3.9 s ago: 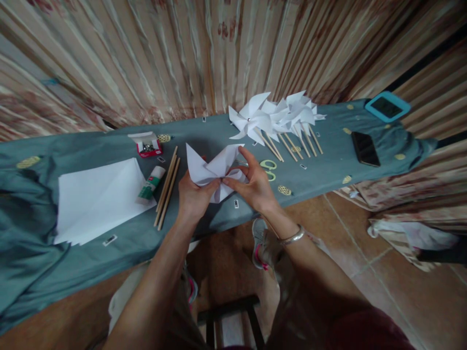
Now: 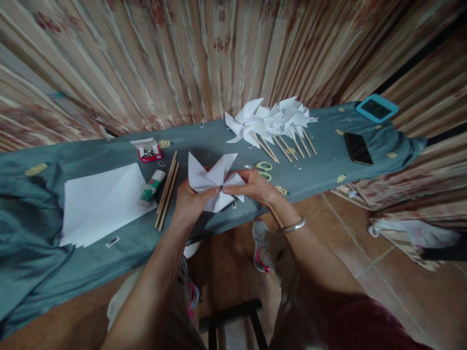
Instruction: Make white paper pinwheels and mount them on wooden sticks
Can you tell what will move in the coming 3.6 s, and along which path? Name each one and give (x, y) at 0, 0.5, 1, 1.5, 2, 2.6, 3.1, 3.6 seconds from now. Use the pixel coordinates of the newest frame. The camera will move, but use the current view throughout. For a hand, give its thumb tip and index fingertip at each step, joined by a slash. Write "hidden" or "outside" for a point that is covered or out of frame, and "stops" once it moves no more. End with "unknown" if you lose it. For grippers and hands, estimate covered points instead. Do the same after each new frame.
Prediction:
white paper pinwheel: (220, 185) (217, 184) (222, 188) (221, 193) (218, 195) (237, 177) (241, 179) (264, 203)
wooden stick: (169, 196) (169, 196) (169, 196) (169, 196) (169, 196) (173, 179) (185, 185) (220, 208)
left hand: (221, 187)/(210, 174) (219, 188)/(208, 174) (223, 191)/(212, 174) (224, 194)/(215, 181) (221, 199)/(210, 181) (175, 186)/(178, 175) (188, 185)/(190, 185) (235, 177)/(226, 173)
right hand: (222, 193)/(224, 186) (220, 189)/(224, 187) (224, 195)/(227, 191) (224, 199)/(231, 195) (221, 201)/(228, 196) (240, 183)/(242, 179) (246, 184)/(246, 180) (275, 211)/(269, 199)

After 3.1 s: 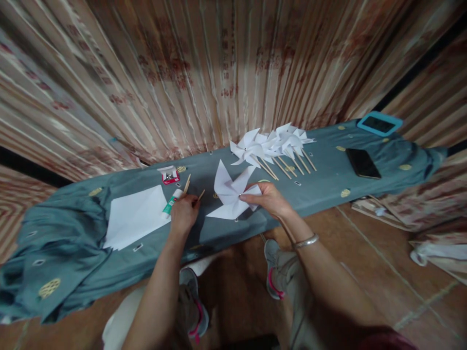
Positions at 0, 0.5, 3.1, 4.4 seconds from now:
white paper pinwheel: (236, 194) (251, 212) (237, 232) (226, 207)
wooden stick: (197, 201) (219, 218) (230, 215) (203, 245)
left hand: (199, 201)/(201, 202) (227, 192)/(225, 190) (230, 215)/(236, 218) (228, 215)/(226, 213)
right hand: (239, 198)/(242, 195) (257, 218)/(257, 210) (250, 228)/(242, 222) (226, 206)/(231, 205)

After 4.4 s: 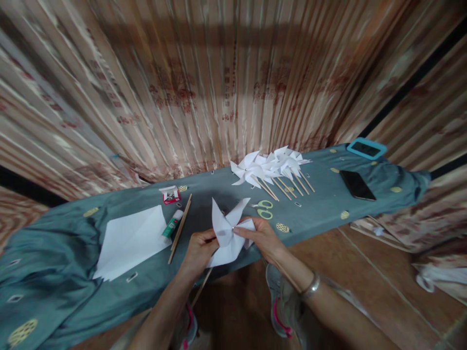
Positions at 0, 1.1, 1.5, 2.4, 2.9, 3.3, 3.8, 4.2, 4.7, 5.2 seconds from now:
white paper pinwheel: (231, 231) (230, 236) (231, 237) (230, 234) (230, 233) (231, 231) (222, 244) (222, 246) (225, 248) (226, 247)
wooden stick: (208, 275) (210, 282) (210, 285) (216, 283) (216, 283) (219, 286) (222, 299) (224, 304) (227, 300) (224, 299)
right hand: (232, 231)/(235, 229) (229, 235)/(232, 234) (228, 237)/(229, 234) (229, 234)/(231, 233) (229, 233)/(232, 233) (231, 231)/(233, 230) (221, 246)/(227, 241) (221, 247)/(227, 242) (224, 249)/(227, 236) (225, 248)/(229, 235)

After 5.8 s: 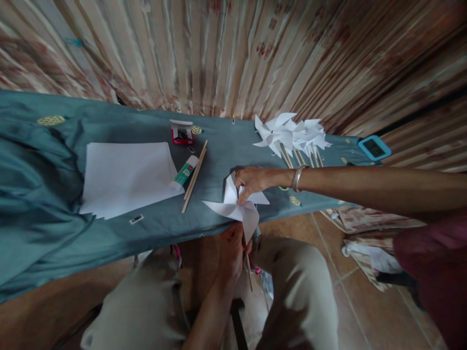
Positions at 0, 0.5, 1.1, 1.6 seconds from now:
left hand: (249, 220)/(246, 237) (249, 220)/(245, 237) (249, 219)/(246, 237) (255, 221)/(250, 228)

